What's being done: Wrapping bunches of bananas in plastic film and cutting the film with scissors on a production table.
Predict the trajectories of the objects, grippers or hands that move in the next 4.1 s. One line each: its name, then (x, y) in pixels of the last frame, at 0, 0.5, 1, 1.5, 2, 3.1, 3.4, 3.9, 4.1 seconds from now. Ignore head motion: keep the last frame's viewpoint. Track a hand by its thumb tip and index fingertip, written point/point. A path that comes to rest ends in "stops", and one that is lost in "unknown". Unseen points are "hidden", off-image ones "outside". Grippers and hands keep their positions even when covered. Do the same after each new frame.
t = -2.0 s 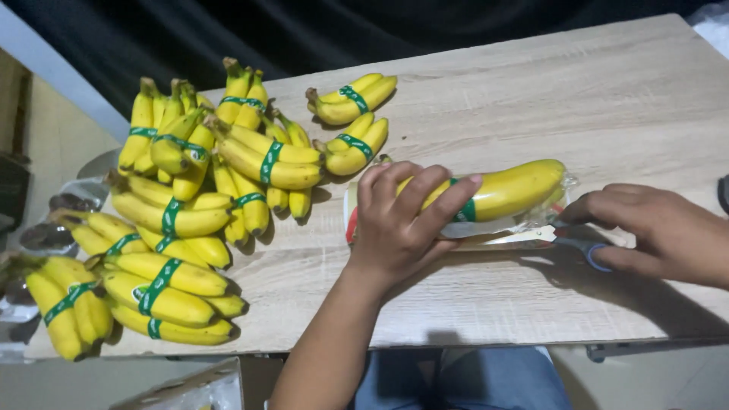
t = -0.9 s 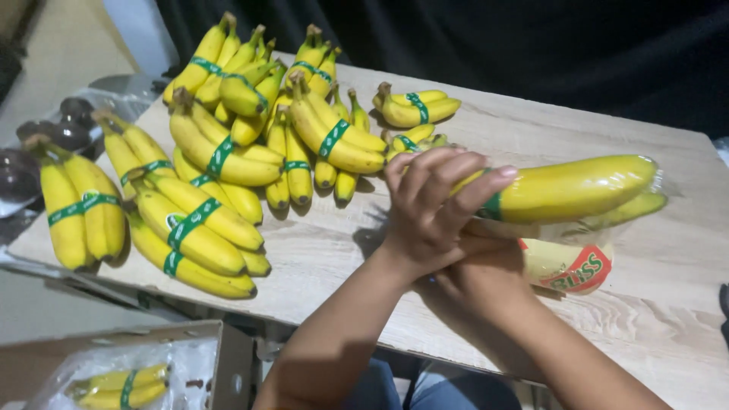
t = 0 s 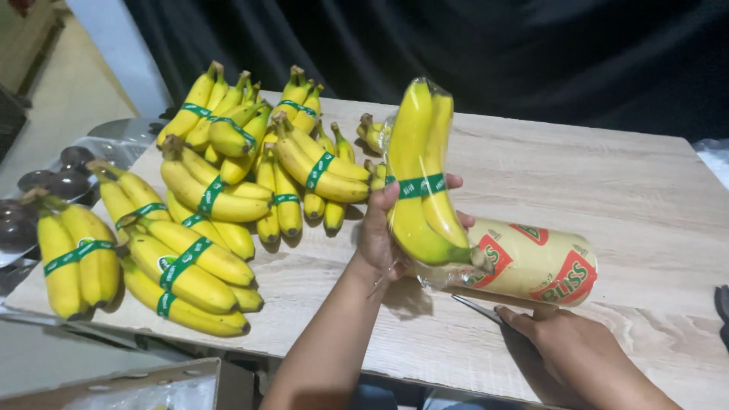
banana bunch wrapped in clear film: (421, 177) (456, 225) (487, 276) (495, 278) (457, 184) (490, 130) (494, 133) (505, 136) (505, 137)
blue-handled scissors: (497, 317) (524, 319) stops
left hand: (395, 185)/(454, 181) (434, 232)/(483, 220) (459, 296)/(507, 243) (463, 317)/(503, 244) (456, 210)/(473, 147) (500, 163)/(458, 106) (499, 169)/(463, 109) (492, 179)/(475, 111) (496, 180)/(475, 112)
right hand: (528, 339)/(501, 308) (558, 306)/(543, 273) (600, 186)/(547, 179) (563, 257)/(522, 250) (640, 152)/(660, 139) (514, 146)/(532, 141) (522, 145)/(530, 146) (573, 132)/(575, 131) (561, 129)/(566, 131)

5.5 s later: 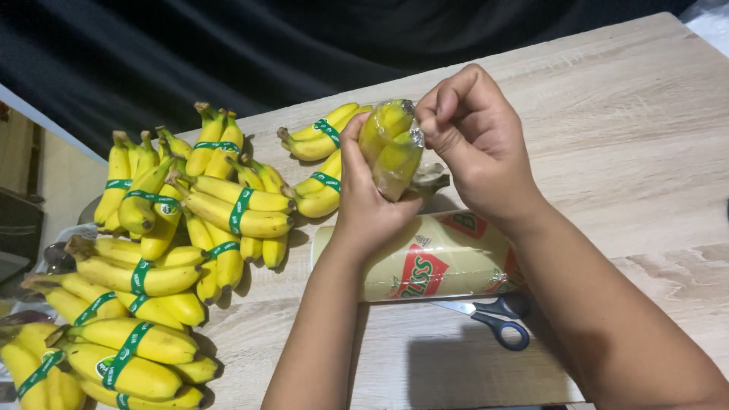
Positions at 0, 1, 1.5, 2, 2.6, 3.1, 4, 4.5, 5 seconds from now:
banana bunch wrapped in clear film: (393, 154) (390, 138) (381, 148) (395, 150) (382, 148) (358, 138) (352, 137) (337, 143) (358, 148)
left hand: (427, 186)/(368, 115) (410, 174)/(350, 113) (396, 183)/(359, 117) (409, 187)/(370, 117) (398, 184)/(355, 116) (383, 168)/(323, 114) (382, 158)/(315, 116) (386, 154)/(304, 118) (398, 176)/(317, 118)
right hand: (422, 120)/(448, 117) (420, 134)/(415, 89) (428, 114)/(419, 95) (443, 94)/(441, 94) (447, 89)/(456, 94) (410, 131)/(395, 148) (367, 204)/(345, 132) (367, 228)/(359, 142) (392, 214)/(388, 104)

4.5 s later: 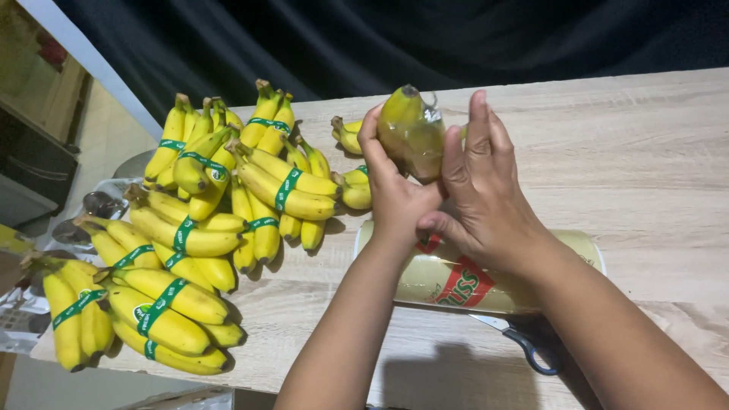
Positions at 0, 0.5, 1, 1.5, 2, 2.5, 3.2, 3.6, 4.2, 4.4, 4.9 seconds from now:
banana bunch wrapped in clear film: (415, 137) (432, 145) (424, 145) (513, 129) (439, 173) (435, 173) (441, 138) (451, 147) (470, 157) (482, 158) (477, 162)
left hand: (459, 155)/(382, 108) (466, 179)/(397, 110) (465, 166)/(381, 135) (501, 210)/(468, 138) (388, 136)/(468, 135) (409, 150)/(464, 150) (476, 186)/(395, 125) (476, 189)/(410, 133) (467, 194)/(437, 140) (472, 199)/(448, 143) (478, 202)/(448, 144)
right hand: (427, 225)/(443, 138) (474, 211)/(497, 103) (532, 119)/(515, 86) (522, 124)/(482, 115) (454, 159)/(438, 143) (469, 164)/(466, 130) (538, 136)/(540, 110) (498, 158)/(499, 140) (553, 140)/(552, 126) (541, 140)/(527, 120) (558, 149)/(519, 154)

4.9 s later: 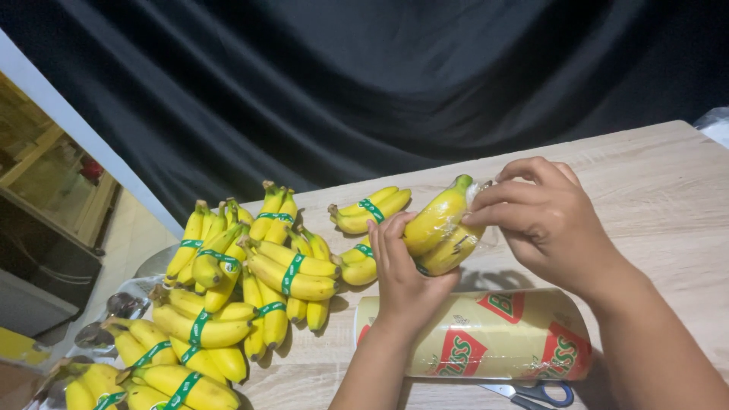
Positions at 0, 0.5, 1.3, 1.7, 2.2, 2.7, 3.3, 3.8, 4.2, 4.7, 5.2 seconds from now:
banana bunch wrapped in clear film: (442, 230) (446, 233) (439, 230) (440, 231) (437, 229) (443, 231) (442, 231) (449, 237) (447, 236) (453, 240) (480, 253)
left hand: (453, 263)/(415, 218) (462, 272)/(413, 218) (463, 269)/(402, 211) (461, 271)/(405, 212) (456, 268)/(403, 212) (460, 269)/(407, 211) (459, 269)/(405, 210) (464, 279)/(419, 216) (463, 276)/(415, 214) (467, 282)/(424, 216) (485, 289)/(460, 223)
right hand: (503, 213)/(471, 220) (521, 212)/(504, 214) (523, 207)/(519, 206) (490, 229)/(487, 224) (466, 236)/(478, 228) (507, 218)/(508, 217) (494, 217)/(497, 220) (506, 222)/(509, 227) (516, 239)/(503, 218) (497, 237)/(500, 243) (512, 197)/(511, 217)

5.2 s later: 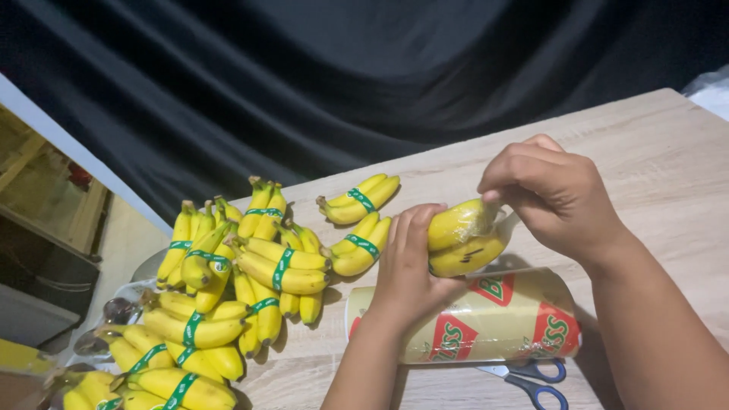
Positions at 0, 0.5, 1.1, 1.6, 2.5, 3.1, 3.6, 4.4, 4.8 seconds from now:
banana bunch wrapped in clear film: (462, 239) (468, 249) (457, 245) (447, 241) (418, 230) (393, 229) (383, 233) (417, 229) (427, 228)
left hand: (471, 275)/(443, 209) (449, 270)/(459, 227) (487, 267)/(485, 251) (452, 258)/(427, 229) (449, 255)/(387, 226) (426, 243)/(378, 255) (444, 275)/(371, 263) (441, 245)/(398, 235) (436, 245)/(405, 206)
right hand: (491, 181)/(491, 201) (464, 202)/(467, 210) (466, 235)/(465, 245) (513, 178)/(504, 171) (472, 227)/(458, 188) (463, 262)/(448, 224) (454, 314)/(421, 263) (478, 234)/(463, 217) (428, 254)/(423, 201)

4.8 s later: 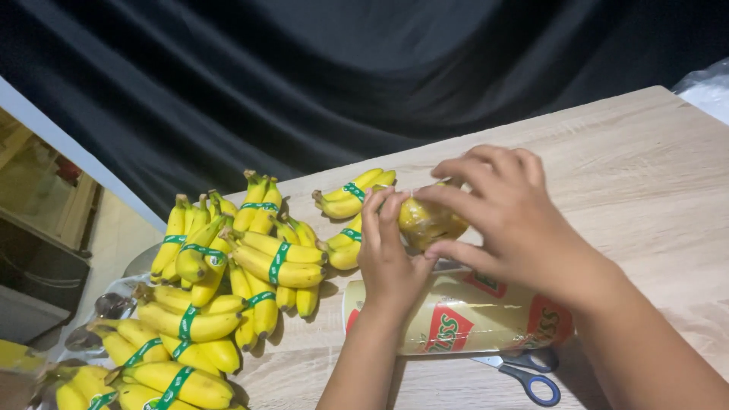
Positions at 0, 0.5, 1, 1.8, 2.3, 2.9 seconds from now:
banana bunch wrapped in clear film: (427, 219) (434, 227) (443, 226) (416, 220) (381, 224) (382, 221)
left hand: (435, 236)/(405, 197) (424, 231)/(424, 199) (443, 241)/(426, 215) (452, 252)/(380, 201) (350, 241)/(369, 191) (320, 221)/(338, 190)
right hand: (428, 244)/(424, 191) (429, 220)/(437, 210) (489, 163)/(477, 153) (463, 180)/(433, 147) (453, 167)/(427, 167) (434, 205)/(434, 188)

